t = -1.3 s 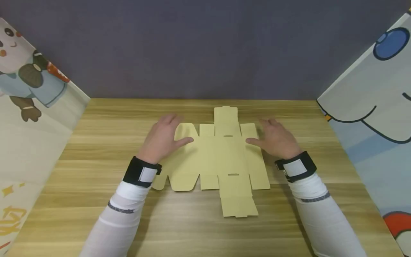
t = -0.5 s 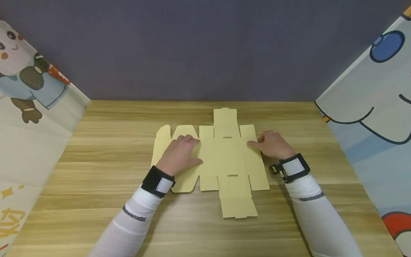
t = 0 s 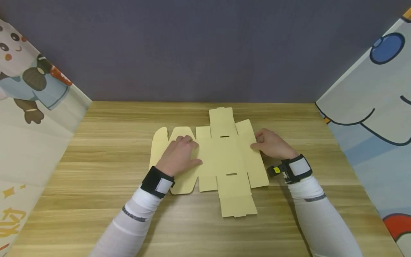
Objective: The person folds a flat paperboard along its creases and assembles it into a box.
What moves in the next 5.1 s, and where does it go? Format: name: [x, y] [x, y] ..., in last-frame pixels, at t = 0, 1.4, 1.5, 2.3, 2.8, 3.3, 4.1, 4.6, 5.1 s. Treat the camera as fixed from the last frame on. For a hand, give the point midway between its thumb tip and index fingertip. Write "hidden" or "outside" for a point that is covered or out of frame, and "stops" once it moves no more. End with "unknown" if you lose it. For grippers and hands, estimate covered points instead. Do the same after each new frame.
yellow paperboard box blank: [211, 157] [203, 155] [205, 155] [191, 150] [199, 150] [205, 147] [205, 147] [210, 150] [216, 152]
left hand: [200, 155] [236, 114] [237, 116] [239, 128] [231, 115] [198, 110] [199, 125] [201, 129] [204, 136]
right hand: [255, 141] [243, 135] [243, 134] [245, 132] [246, 131] [254, 126] [255, 124] [249, 116] [238, 112]

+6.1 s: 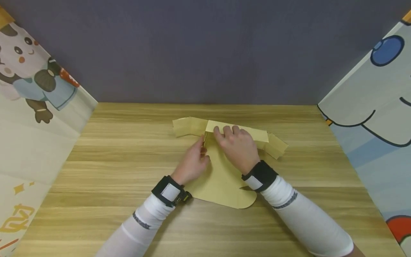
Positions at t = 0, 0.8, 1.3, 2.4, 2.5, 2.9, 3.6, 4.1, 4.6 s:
left hand: [207, 146] [206, 149] [201, 147] [191, 149] [192, 150] [199, 153] [206, 142] [207, 142] [208, 138]
right hand: [223, 131] [221, 135] [221, 136] [221, 135] [222, 135] [221, 136] [228, 137] [227, 139] [222, 142]

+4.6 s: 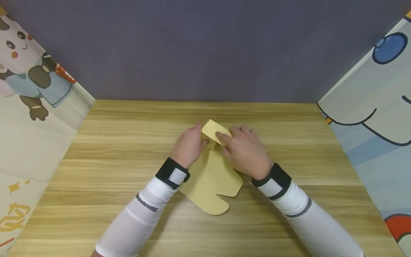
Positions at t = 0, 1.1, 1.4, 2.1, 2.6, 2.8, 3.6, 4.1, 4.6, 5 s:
yellow paperboard box blank: [214, 163] [201, 168] [201, 168] [210, 165] [212, 157] [214, 149] [229, 126] [234, 133] [232, 137] [231, 139]
left hand: [207, 136] [202, 130] [201, 130] [216, 137] [203, 121] [196, 115] [192, 113] [203, 127] stops
right hand: [221, 141] [213, 153] [213, 152] [224, 139] [226, 147] [230, 148] [243, 114] [242, 107] [230, 119] [229, 124]

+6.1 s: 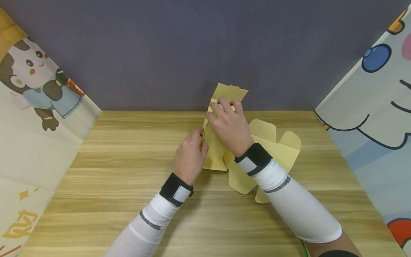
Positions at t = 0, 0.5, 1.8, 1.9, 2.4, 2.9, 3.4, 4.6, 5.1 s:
right hand: [216, 113] [216, 125] [223, 107] [230, 97] [235, 100] [230, 109] [224, 123] [225, 134] [227, 128]

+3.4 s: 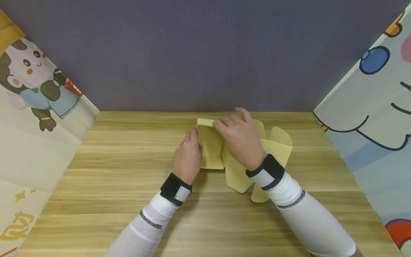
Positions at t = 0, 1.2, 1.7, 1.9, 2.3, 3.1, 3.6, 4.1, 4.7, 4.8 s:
left hand: [198, 136] [200, 140] [204, 140] [205, 140] [206, 139] [209, 141] [208, 141] [211, 127] [214, 124] [213, 124]
right hand: [223, 124] [224, 134] [226, 129] [227, 125] [230, 120] [232, 119] [230, 119] [225, 128] [220, 129] [221, 128]

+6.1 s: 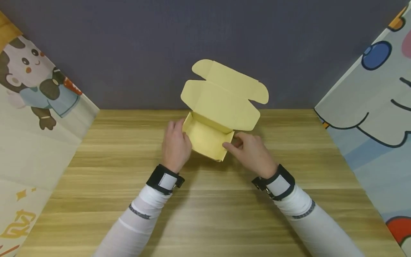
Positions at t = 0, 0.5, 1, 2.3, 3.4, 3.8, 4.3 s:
yellow paperboard box blank: [220, 111] [214, 117] [213, 124] [211, 133] stops
left hand: [185, 127] [190, 135] [192, 138] [191, 146] [185, 123] stops
right hand: [229, 143] [235, 137] [237, 140] [232, 148] [233, 146] [245, 123] [243, 120]

